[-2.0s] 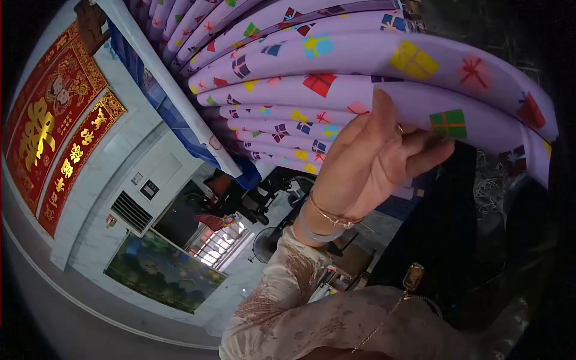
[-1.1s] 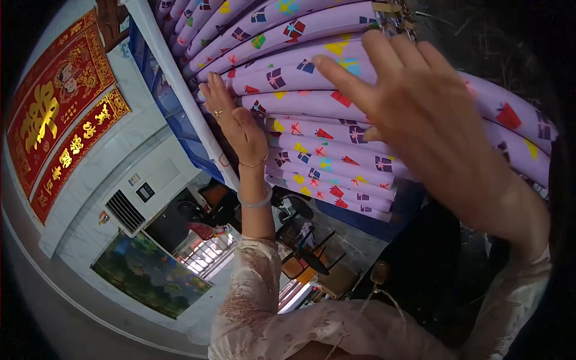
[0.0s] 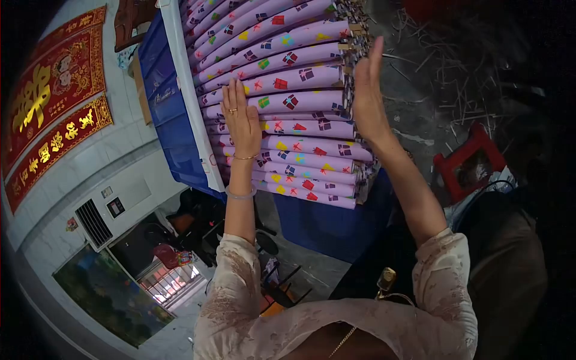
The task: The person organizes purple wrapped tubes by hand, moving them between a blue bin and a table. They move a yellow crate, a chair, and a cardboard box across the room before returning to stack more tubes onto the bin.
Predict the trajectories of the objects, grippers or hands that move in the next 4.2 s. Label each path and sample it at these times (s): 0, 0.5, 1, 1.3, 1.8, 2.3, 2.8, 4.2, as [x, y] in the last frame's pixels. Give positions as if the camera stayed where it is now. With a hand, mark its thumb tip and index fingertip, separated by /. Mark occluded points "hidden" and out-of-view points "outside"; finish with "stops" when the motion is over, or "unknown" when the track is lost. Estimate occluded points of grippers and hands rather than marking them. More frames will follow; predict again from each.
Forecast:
left hand: [252, 105]/[239, 83] [239, 145]/[213, 128] [280, 220]/[265, 202] [302, 230]/[290, 214] [313, 253]/[304, 238] [361, 312]/[362, 303] [410, 353]/[415, 348] unknown
right hand: [344, 71]/[367, 37] [414, 125]/[414, 103] [428, 39]/[400, 21] [338, 36]/[336, 12] [370, 55]/[382, 42] [373, 324]/[371, 317] outside unknown

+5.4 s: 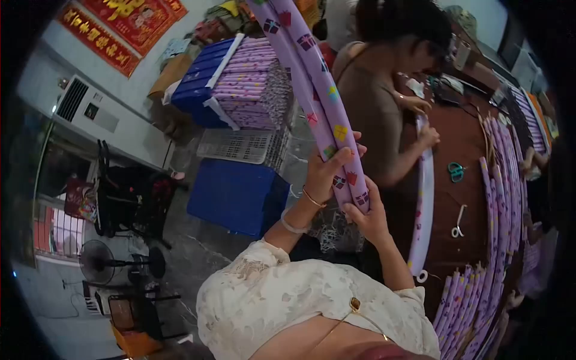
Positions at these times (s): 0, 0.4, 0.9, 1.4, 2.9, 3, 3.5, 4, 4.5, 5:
purple gift-print wrapped tube: [308, 99] [228, 97] [242, 83] [265, 53] [268, 48] [269, 47] [277, 58] [278, 64] [277, 67] [273, 56]
purple gift-print wrapped tube: [324, 85] [238, 92] [254, 80] [272, 55] [275, 57] [275, 56] [284, 61] [278, 57] [265, 56] [265, 56]
left hand: [349, 149]/[350, 133] [249, 125]/[255, 123] [271, 102]/[274, 102] [294, 58]/[302, 62] [258, 54]/[260, 50] [258, 53]/[259, 49] [264, 54]/[263, 51] [264, 55]/[263, 51] [263, 55]/[263, 51] [251, 54]/[252, 51]
right hand: [344, 206]/[357, 177] [249, 166]/[265, 150] [268, 126]/[282, 119] [310, 67]/[313, 69] [310, 49]/[307, 52] [307, 48]/[305, 50] [321, 51]/[321, 50] [295, 47]/[295, 42] [298, 40]/[302, 36] [300, 47]/[305, 47]

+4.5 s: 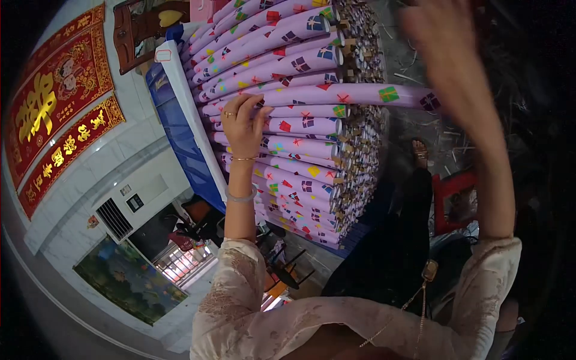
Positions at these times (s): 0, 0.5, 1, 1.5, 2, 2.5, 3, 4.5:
purple gift-print wrapped tube: [333, 94] [307, 96] [260, 104] [254, 108] [254, 108] hidden hidden hidden
left hand: [269, 108]/[260, 98] [235, 114]/[226, 105] [208, 132]/[187, 125] [206, 132]/[189, 125] [208, 132]/[191, 128] [203, 135]/[187, 129] [203, 135]/[189, 129] [205, 133]/[191, 127]
right hand: [407, 51]/outside [418, 68]/[430, 36] [308, 69]/[338, 29] [304, 69]/[337, 34] [311, 82]/[339, 47] [308, 45]/[322, 16] outside [369, 34]/[375, 14]

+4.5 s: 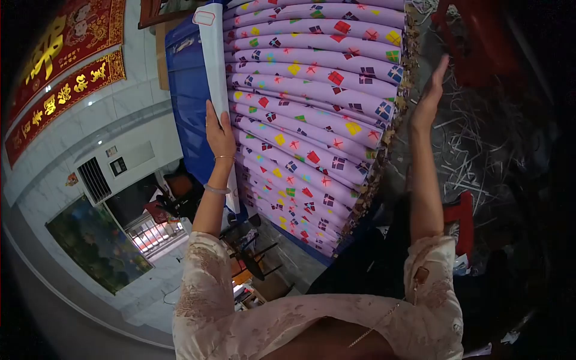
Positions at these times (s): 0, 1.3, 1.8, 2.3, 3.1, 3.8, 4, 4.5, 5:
left hand: [224, 113]/[209, 102] [225, 112]/[210, 102] [228, 112]/[213, 103] [306, 198]/[294, 161] [307, 189]/[288, 164] [279, 187]/[260, 166] [284, 204]/[268, 187] [289, 210]/[277, 192] [277, 183]/[266, 162]

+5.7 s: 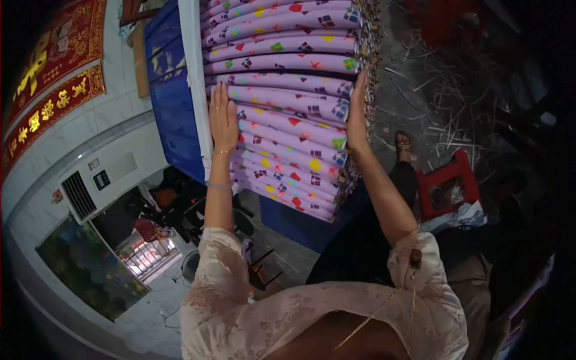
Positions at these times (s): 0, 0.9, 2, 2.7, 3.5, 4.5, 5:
left hand: [232, 102]/[224, 84] [239, 72]/[234, 52] [232, 141]/[210, 138] [270, 125]/[243, 127] [326, 268]/[298, 254] outside outside
right hand: [353, 88]/[363, 69] [359, 52]/[360, 42] [346, 120]/[370, 92] [355, 2]/outside [409, 251]/[407, 240] outside outside

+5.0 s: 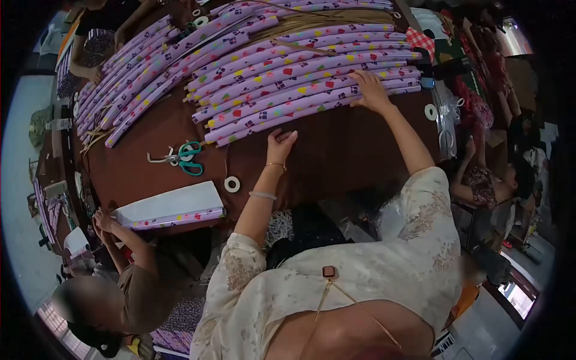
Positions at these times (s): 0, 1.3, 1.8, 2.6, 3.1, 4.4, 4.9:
pair of purple gift-print wrapped tubes: [315, 102] [207, 305] [223, 353] outside outside [227, 346] [227, 346]
left hand: [293, 134]/[279, 131] [205, 306]/[196, 293] [220, 350]/[218, 344] outside [232, 359]/[229, 354] [236, 346]/[235, 343] [233, 342]/[236, 350]
right hand: [353, 103]/[352, 76] [243, 256]/[218, 266] [218, 340]/[221, 329] [236, 347]/[238, 343] [248, 341]/[230, 347] [231, 321]/[220, 325] [230, 320]/[220, 325]

